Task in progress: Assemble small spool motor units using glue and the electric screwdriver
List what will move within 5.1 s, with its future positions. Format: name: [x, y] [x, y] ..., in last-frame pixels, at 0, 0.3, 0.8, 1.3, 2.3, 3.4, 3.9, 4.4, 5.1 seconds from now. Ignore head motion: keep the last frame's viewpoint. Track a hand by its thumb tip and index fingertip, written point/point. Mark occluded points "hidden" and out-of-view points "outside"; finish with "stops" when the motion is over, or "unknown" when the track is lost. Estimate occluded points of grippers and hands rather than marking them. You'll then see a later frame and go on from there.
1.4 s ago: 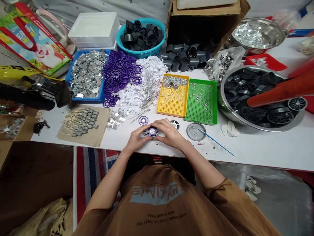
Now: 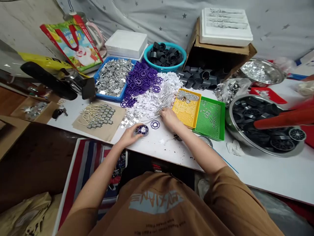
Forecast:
purple plastic ring cap: [155, 125] [155, 125] [155, 125] [155, 125] [157, 123] [163, 142] [168, 150] [167, 151] [171, 157]
thin wire with metal tab: hidden hidden [164, 112] [176, 153] [178, 147] [174, 151] [170, 150] [169, 152] [173, 158]
left hand: [143, 135]/[143, 125] [151, 120]/[152, 114] [158, 112]/[161, 112] [165, 154]/[165, 155] [159, 127]/[156, 122] [164, 147]/[165, 137] [168, 155]/[171, 145] [169, 158]/[169, 146] [172, 165]/[173, 153]
right hand: [163, 115]/[161, 116] [164, 114]/[161, 114] [167, 114]/[164, 112] [182, 151]/[180, 151] [184, 152]/[183, 151] [179, 152]/[177, 155] [172, 152]/[171, 153] [176, 158]/[176, 153] [184, 164]/[177, 161]

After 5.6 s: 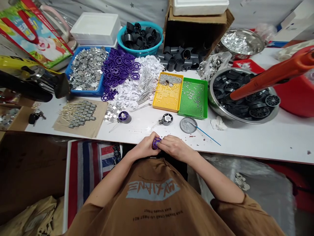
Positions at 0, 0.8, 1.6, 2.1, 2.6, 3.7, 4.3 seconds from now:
black spool housing with silver insert: [167, 119] [167, 119] [167, 119] [167, 119] [167, 119] [162, 133] [161, 134]
purple plastic ring cap: [156, 143] [160, 142] [169, 140] [171, 142] [176, 140] [175, 137] [173, 136]
thin wire with metal tab: [159, 142] [162, 142] [167, 138] [166, 138] [165, 135] hidden hidden
left hand: [158, 150]/[160, 140] [164, 151]/[162, 138] [167, 139]/[162, 137] [163, 138]/[161, 136] [162, 136]/[163, 135] [151, 137]/[154, 135] [152, 135]/[154, 134]
right hand: [161, 147]/[158, 148] [164, 146]/[164, 141] [162, 144]/[162, 133] [165, 140]/[162, 135] [166, 137]/[164, 135] [166, 132]/[164, 134] [164, 132]/[163, 133]

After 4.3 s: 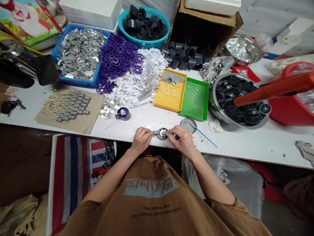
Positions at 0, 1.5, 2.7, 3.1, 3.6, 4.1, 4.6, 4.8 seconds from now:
black spool housing with silver insert: [162, 134] [161, 135] [166, 134] [165, 134] [165, 134] [164, 133] [167, 116] [167, 113]
purple plastic ring cap: [176, 137] [162, 134] [165, 133] [164, 133] [164, 133] [164, 134] [167, 117] [167, 115]
orange electric screwdriver: [276, 88] [276, 88] [276, 88] [276, 88] [276, 88] [276, 88] [222, 57] [196, 64]
left hand: [152, 135]/[155, 133] [144, 132]/[148, 132] [163, 138]/[165, 128] [162, 138]/[165, 128] [164, 138]/[164, 128] [163, 140]/[165, 125] [168, 123]/[167, 110] [169, 121]/[166, 109]
right hand: [167, 133]/[165, 134] [157, 138]/[157, 128] [166, 140]/[167, 127] [166, 138]/[166, 128] [166, 139]/[166, 127] [224, 119]/[252, 106] [204, 59]/[204, 60] [179, 63]/[178, 65]

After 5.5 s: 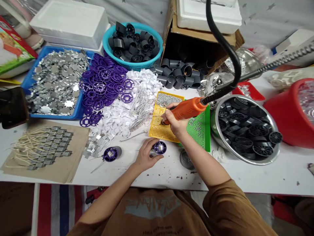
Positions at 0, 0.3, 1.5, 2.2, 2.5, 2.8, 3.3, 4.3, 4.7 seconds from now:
orange electric screwdriver: [184, 110] [183, 110] [203, 139] [184, 138] [203, 110] [184, 110] [182, 112] [201, 148] [205, 138]
left hand: [163, 155]/[159, 141] [162, 155]/[158, 141] [161, 154]/[160, 147] [161, 153]/[157, 143] [161, 154]/[156, 143] [161, 154]/[156, 142] [162, 154]/[156, 142] [162, 155]/[160, 142] [164, 158]/[161, 145]
right hand: [166, 110]/[169, 108] [166, 110]/[169, 108] [174, 148]/[174, 135] [155, 152]/[165, 144] [174, 121]/[171, 115] [164, 114]/[165, 110] [164, 115]/[167, 112] [169, 159]/[172, 150] [175, 159]/[175, 148]

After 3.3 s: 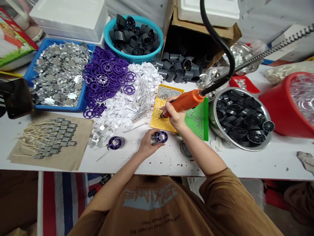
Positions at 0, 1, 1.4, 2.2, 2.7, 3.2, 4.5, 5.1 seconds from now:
black spool unit with purple cap: [116, 142] [116, 142] [116, 142] [129, 141] [159, 139] stops
black spool housing with silver insert: [161, 137] [160, 138] [162, 140] [170, 152] stops
purple plastic ring cap: [161, 136] [161, 138] [162, 139] [171, 152] stops
orange electric screwdriver: [183, 103] [202, 138] [208, 130] [180, 104] [218, 109] [226, 128] [222, 130] [222, 130]
left hand: [163, 143]/[158, 131] [164, 144]/[162, 131] [166, 146]/[163, 134] [131, 146]/[131, 134] [163, 144]/[159, 133] [161, 136]/[162, 136] [161, 137]/[161, 135] [167, 142]/[162, 134]
right hand: [167, 103]/[169, 101] [172, 140]/[174, 134] [178, 138]/[178, 130] [162, 104]/[164, 102] [182, 110]/[183, 103] [189, 132]/[186, 121] [188, 132]/[187, 122] [188, 134]/[186, 124]

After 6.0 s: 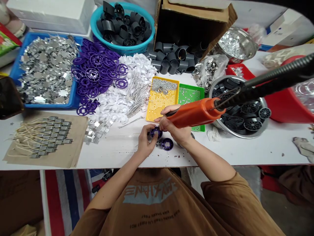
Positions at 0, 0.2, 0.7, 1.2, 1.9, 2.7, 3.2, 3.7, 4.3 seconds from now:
black spool unit with purple cap: [156, 132] [156, 133] [155, 133] [155, 129] [154, 130] [153, 130] [151, 126] stops
orange electric screwdriver: [192, 113] [190, 114] [181, 115] [176, 89] [225, 91] [186, 134] outside [283, 116] [289, 102]
left hand: [157, 133]/[154, 129] [157, 134]/[154, 129] [159, 137]/[155, 126] [159, 134]/[153, 124] [158, 134]/[152, 123] [158, 133]/[154, 125] [155, 134]/[151, 123] [170, 153]/[169, 142] [190, 168]/[190, 163]
right hand: [161, 121]/[163, 113] [159, 123]/[163, 115] [155, 125]/[159, 119] [158, 93]/[160, 90] [180, 98]/[181, 91] [156, 134]/[162, 130] [243, 122]/[243, 107] [243, 121]/[263, 109] [214, 160]/[214, 151]

